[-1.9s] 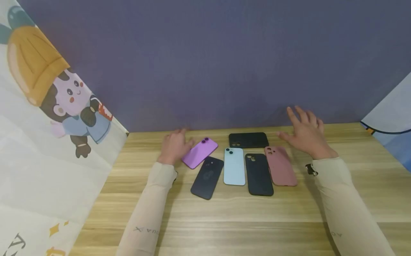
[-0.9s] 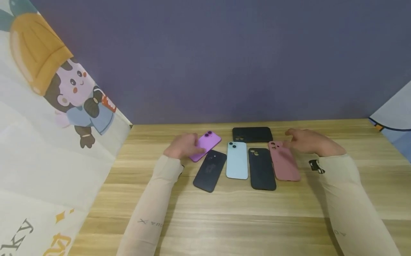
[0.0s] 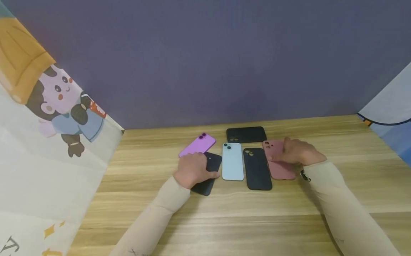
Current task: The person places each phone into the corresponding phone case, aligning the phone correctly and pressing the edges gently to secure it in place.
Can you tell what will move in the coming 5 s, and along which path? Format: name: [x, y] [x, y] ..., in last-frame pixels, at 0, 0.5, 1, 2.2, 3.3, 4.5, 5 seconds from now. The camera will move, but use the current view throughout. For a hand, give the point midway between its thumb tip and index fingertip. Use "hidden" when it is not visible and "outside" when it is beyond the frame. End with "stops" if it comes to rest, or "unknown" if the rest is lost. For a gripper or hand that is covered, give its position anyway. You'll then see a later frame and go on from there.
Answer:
black phone: [207, 175] [207, 175] [208, 174] [208, 172] [207, 171] [207, 169] [210, 156]
left hand: [212, 176] [213, 175] [213, 174] [213, 174] [207, 164] [206, 161] [208, 152]
right hand: [281, 151] [279, 156] [279, 156] [280, 154] [284, 146] [283, 144] [282, 143]

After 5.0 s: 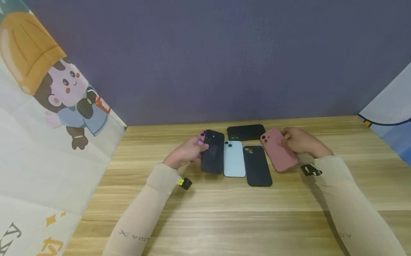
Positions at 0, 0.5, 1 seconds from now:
black phone: [213, 151] [215, 145] [219, 144]
pink phone case: [279, 149] [278, 148] [275, 142]

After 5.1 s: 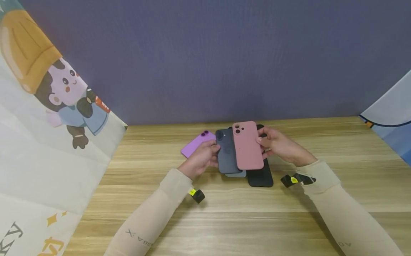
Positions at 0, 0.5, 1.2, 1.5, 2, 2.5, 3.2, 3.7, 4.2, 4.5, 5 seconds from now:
pink phone case: [248, 145] [245, 148] [244, 150] [244, 151] [242, 152] [241, 153] [238, 154] stops
right hand: [258, 138] [256, 141] [254, 143] [253, 145] [252, 146] [250, 147] [248, 149] stops

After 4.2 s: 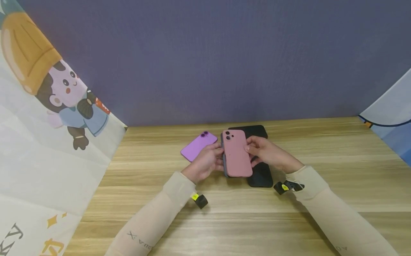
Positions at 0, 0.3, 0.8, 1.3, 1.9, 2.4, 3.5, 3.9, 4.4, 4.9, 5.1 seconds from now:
pink phone case: [237, 153] [236, 153] [236, 152] [235, 152] [234, 153] [234, 154] [234, 153] [231, 149] [228, 146] stops
right hand: [247, 148] [246, 149] [246, 148] [245, 149] [245, 149] [244, 149] [244, 148] [240, 153] [238, 158] stops

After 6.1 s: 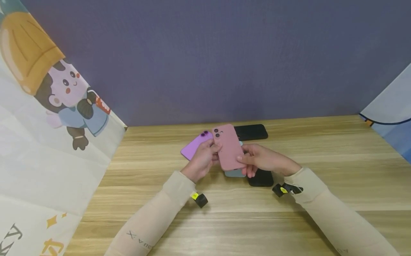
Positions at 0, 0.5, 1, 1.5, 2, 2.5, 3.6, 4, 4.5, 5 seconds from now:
pink phone case: [229, 147] [239, 155] [242, 158] [241, 156] [238, 153] [238, 151] [244, 139] [242, 139] [235, 138] [233, 143]
left hand: [224, 143] [235, 148] [238, 150] [238, 149] [234, 145] [235, 147] [238, 154] [236, 153] [227, 126] [224, 123]
right hand: [239, 158] [247, 140] [250, 135] [248, 135] [241, 149] [242, 148] [249, 133] [247, 133] [240, 132] [237, 138]

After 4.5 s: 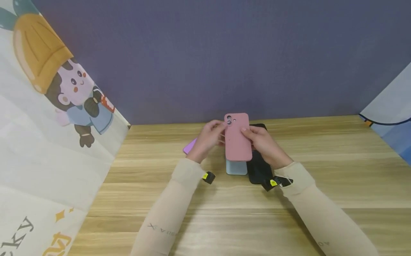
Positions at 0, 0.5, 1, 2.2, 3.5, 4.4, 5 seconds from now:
left hand: [229, 125] [227, 122] [226, 122] [228, 122] [237, 134] stops
right hand: [242, 131] [239, 137] [238, 137] [241, 135] [246, 129] [248, 132] [251, 131]

